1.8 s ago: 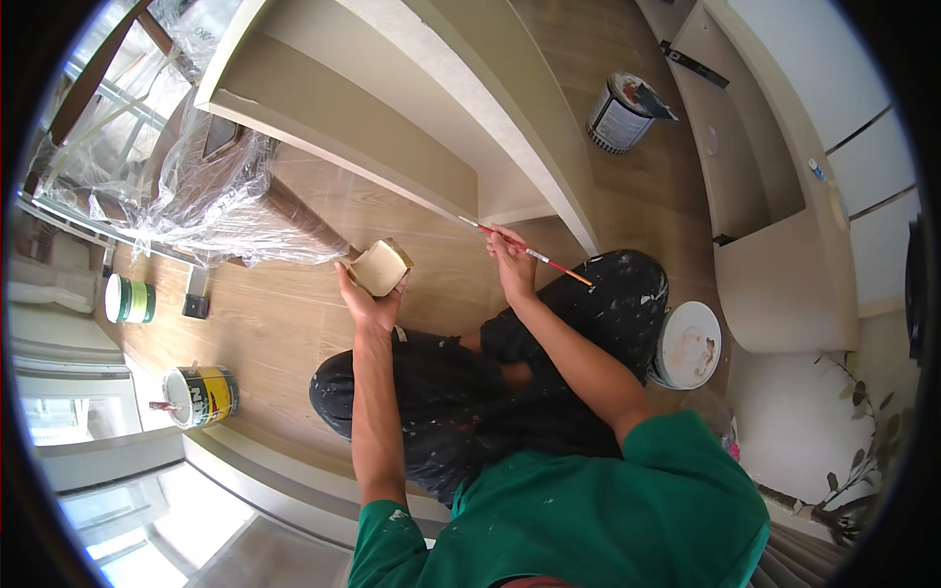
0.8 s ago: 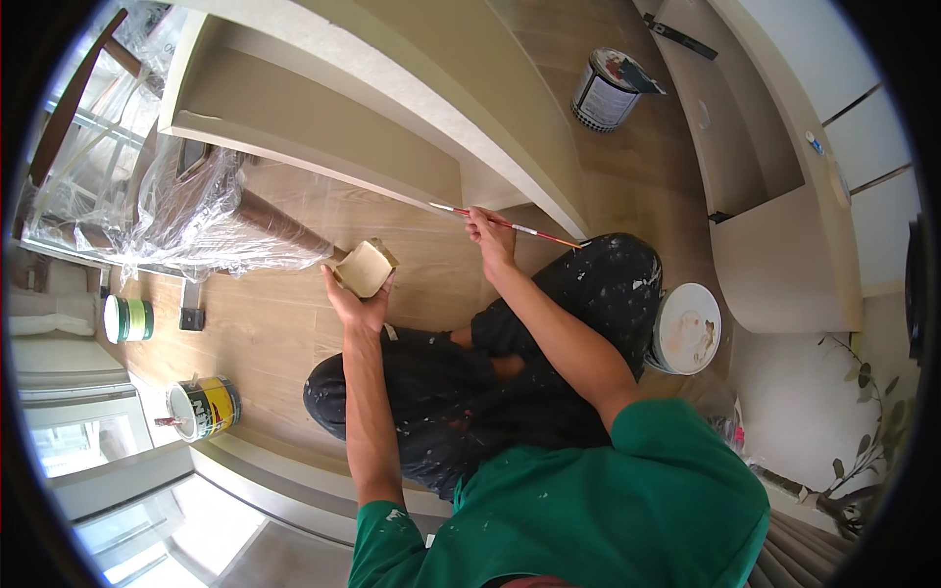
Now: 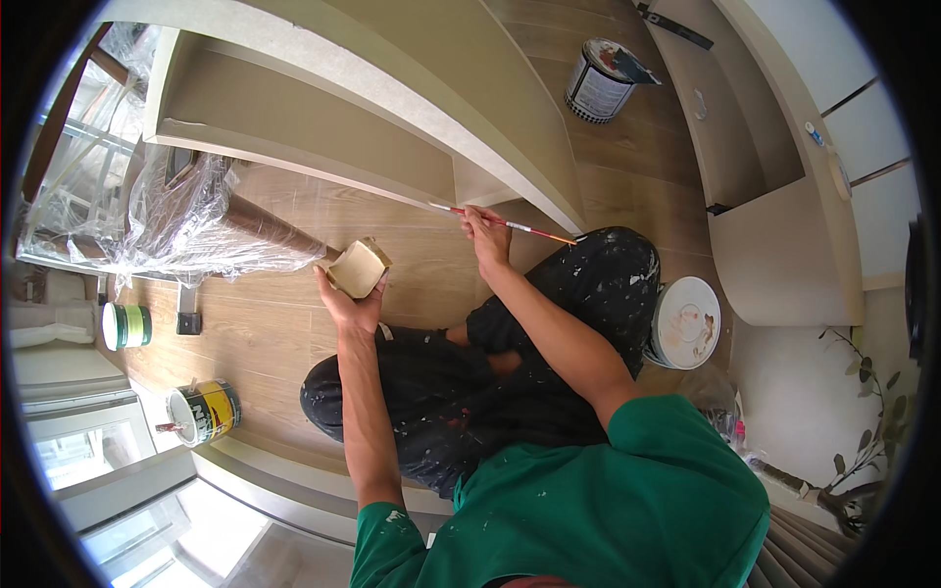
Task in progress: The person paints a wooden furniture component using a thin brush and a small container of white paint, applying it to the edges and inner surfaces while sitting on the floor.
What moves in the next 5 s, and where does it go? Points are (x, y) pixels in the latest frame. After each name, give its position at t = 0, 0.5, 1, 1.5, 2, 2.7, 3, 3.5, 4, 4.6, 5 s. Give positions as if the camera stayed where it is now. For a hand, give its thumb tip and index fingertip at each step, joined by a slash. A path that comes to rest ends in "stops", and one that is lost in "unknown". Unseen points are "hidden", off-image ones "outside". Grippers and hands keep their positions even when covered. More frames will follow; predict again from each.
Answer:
thin red and white paintbrush: (503, 223) (508, 225) (512, 228) (506, 230) (504, 232) (501, 225) (503, 229) (505, 231) (515, 233) (451, 227) (467, 218)
small square paint container: (357, 269) (357, 269) (357, 269) (356, 269) (357, 270) (357, 269) (357, 268) (357, 269) (361, 268) (379, 259) (369, 260)
left hand: (315, 269)/(344, 248) (313, 269)/(343, 248) (314, 268)/(342, 248) (312, 270)/(343, 247) (313, 268)/(344, 247) (314, 269)/(343, 247) (313, 269)/(344, 247) (314, 269)/(343, 248) (317, 266)/(349, 244) (329, 253)/(373, 232) (322, 259)/(361, 235)
right hand: (466, 207)/(462, 209) (471, 212)/(469, 213) (477, 214)/(476, 214) (469, 214)/(468, 213) (468, 215)/(465, 214) (461, 206)/(459, 203) (464, 211)/(462, 207) (469, 216)/(467, 215) (469, 219)/(465, 215) (404, 247)/(400, 243) (417, 238)/(411, 233)

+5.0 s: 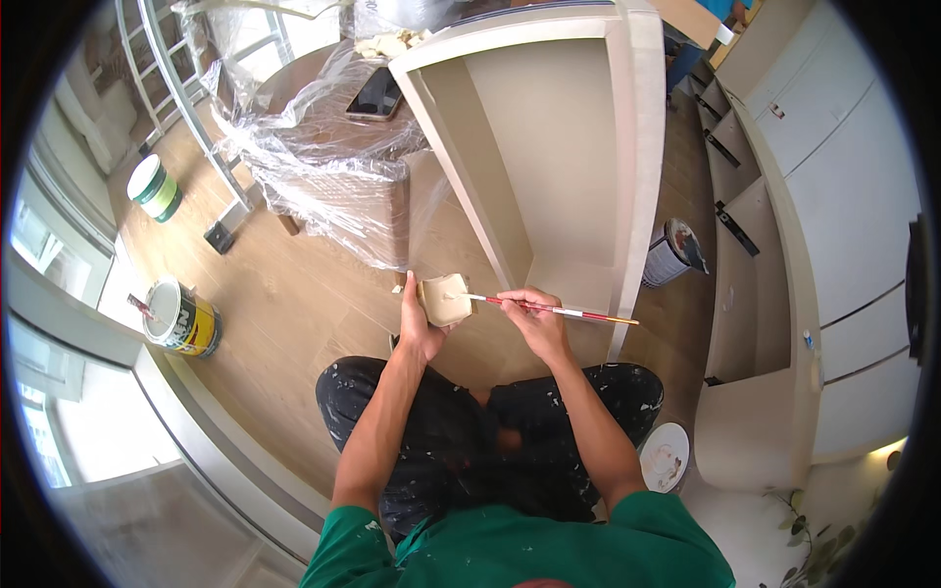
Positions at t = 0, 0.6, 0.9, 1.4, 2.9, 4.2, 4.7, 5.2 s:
thin red and white paintbrush: (548, 309) (556, 326) (549, 308) (540, 307) (535, 315) (533, 324) (545, 304) (528, 313)
small square paint container: (445, 298) (433, 298) (426, 298) (424, 302) (425, 300) (423, 300) (427, 298) (441, 301)
left hand: (408, 274)/(449, 276) (397, 274)/(432, 274) (391, 276)/(425, 275) (392, 276)/(425, 277) (394, 274)/(427, 276) (391, 277)/(424, 276) (393, 275)/(426, 274) (406, 270)/(446, 276)
right hand: (502, 304)/(498, 298) (522, 304)/(520, 295) (530, 284)/(524, 279) (523, 284)/(518, 279) (512, 284)/(509, 281) (515, 295)/(514, 292) (519, 275)/(515, 269) (480, 304)/(478, 299)

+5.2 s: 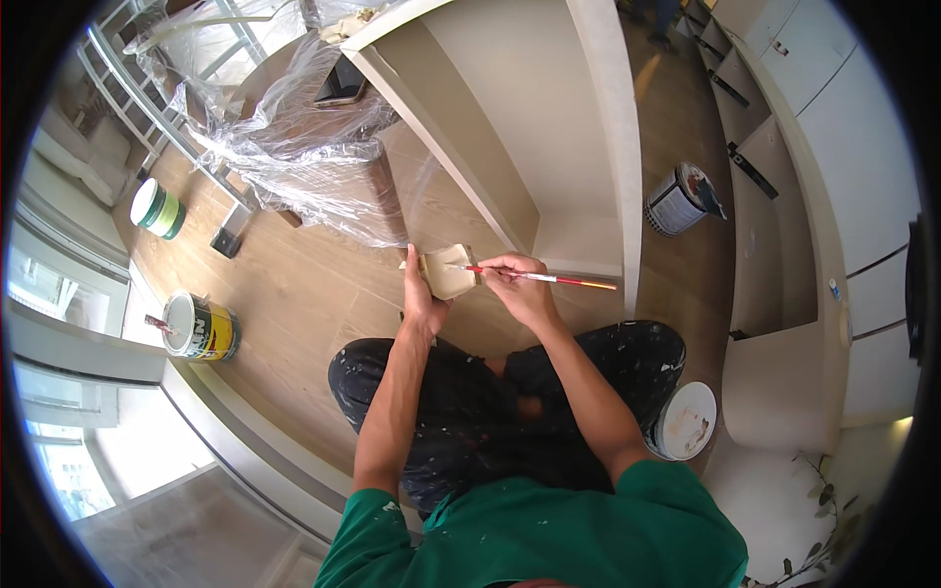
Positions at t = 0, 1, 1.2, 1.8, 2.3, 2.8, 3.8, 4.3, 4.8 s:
thin red and white paintbrush: (535, 276) (553, 265) (547, 247) (542, 243) (540, 244) (543, 262) (527, 240) (532, 245) (526, 235)
small square paint container: (447, 272) (431, 268) stops
left hand: (407, 246)/(449, 246) (388, 252)/(427, 243) stops
right hand: (484, 272)/(482, 266) (520, 244)/(515, 234) (519, 225)/(515, 215) (511, 217)/(507, 209) (508, 217)/(505, 211) (515, 238)/(512, 231) (488, 209)/(489, 199) (498, 213)/(498, 204) (491, 206)/(491, 196)

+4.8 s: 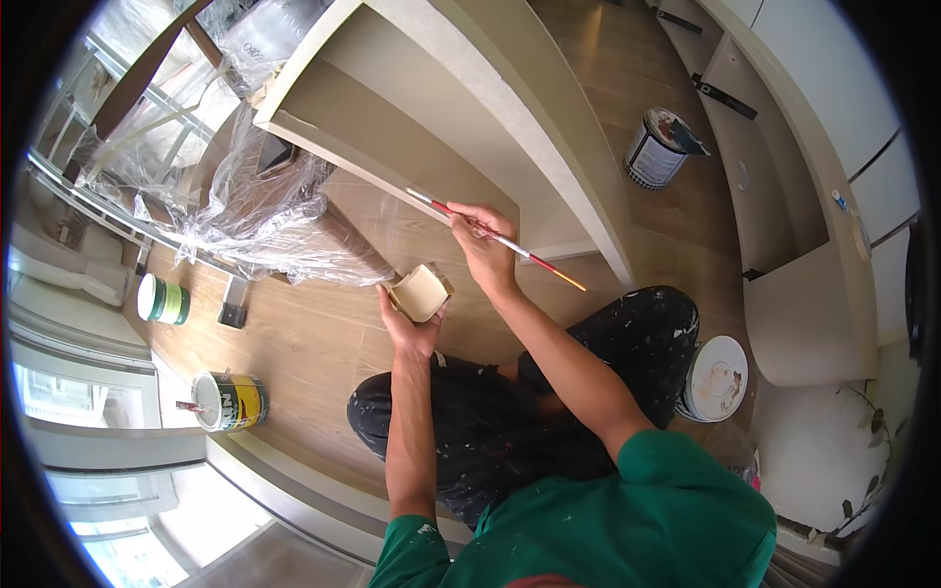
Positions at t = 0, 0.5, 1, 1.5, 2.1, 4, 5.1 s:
thin red and white paintbrush: (497, 237) (499, 246) (513, 262) (530, 268) (492, 245) (560, 362) (572, 328)
small square paint container: (421, 293) (419, 293) (420, 293) (419, 293) (420, 293) (476, 366) (499, 354)
left hand: (376, 287)/(410, 270) (377, 287)/(410, 270) (378, 286)/(412, 271) (378, 287)/(410, 270) (376, 287)/(410, 270) (421, 350)/(478, 338) (426, 364)/(480, 346)
right hand: (453, 219)/(451, 208) (457, 224)/(455, 214) (476, 241)/(474, 232) (496, 246)/(495, 237) (448, 222)/(447, 212) (520, 342)/(497, 324) (529, 328)/(516, 328)

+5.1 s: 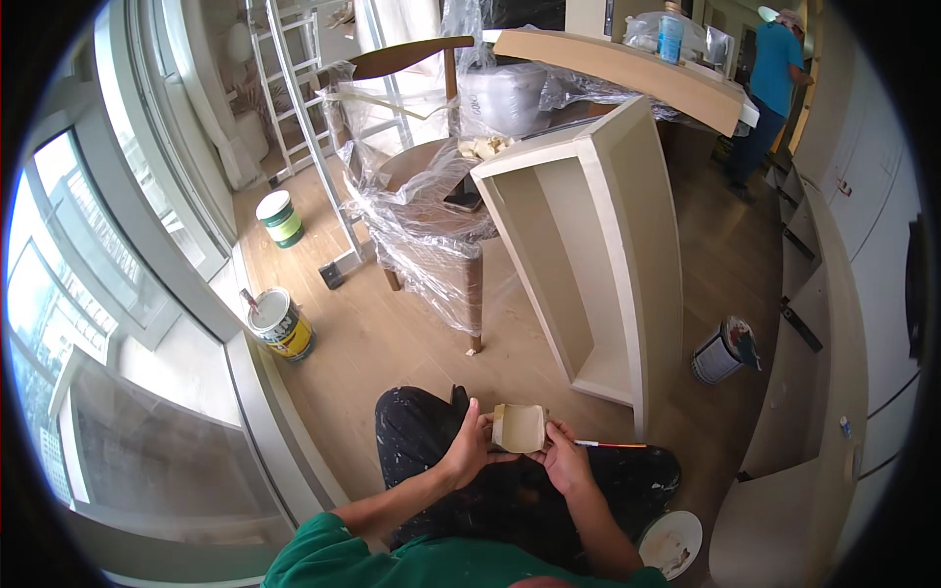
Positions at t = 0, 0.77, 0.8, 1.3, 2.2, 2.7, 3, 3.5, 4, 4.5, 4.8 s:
thin red and white paintbrush: (581, 442) (608, 434) (611, 435) (608, 448) (631, 459) stops
small square paint container: (519, 428) (546, 419) (548, 420) (547, 442) (574, 441) stops
left hand: (470, 397)/(509, 415) (441, 414)/(424, 403) (447, 405)/(437, 395) (540, 385)/(540, 381) (585, 397)/(576, 391) (587, 381)/(580, 383) (578, 375)/(571, 365) (556, 373)/(561, 374) (572, 342)/(551, 337) (570, 320)/(536, 313) (535, 283)/(515, 264)
right hand: (551, 424)/(541, 420) (577, 416)/(569, 411) (579, 417)/(572, 414) (577, 434)/(570, 432) (601, 436)/(596, 431) stops

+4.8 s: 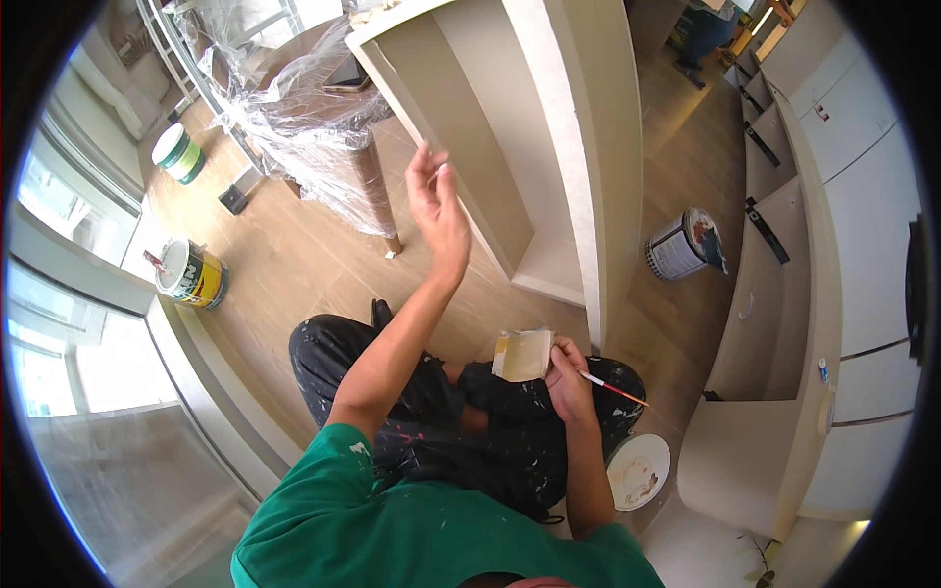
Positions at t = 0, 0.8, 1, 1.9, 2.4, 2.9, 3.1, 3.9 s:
left hand: (450, 170)/(424, 147) (446, 169)/(436, 157) (460, 184)/(442, 166) (479, 215)/(440, 180) (490, 225)/(452, 188) (493, 221)/(453, 189) (490, 249)/(458, 214) (496, 199)/(443, 166)

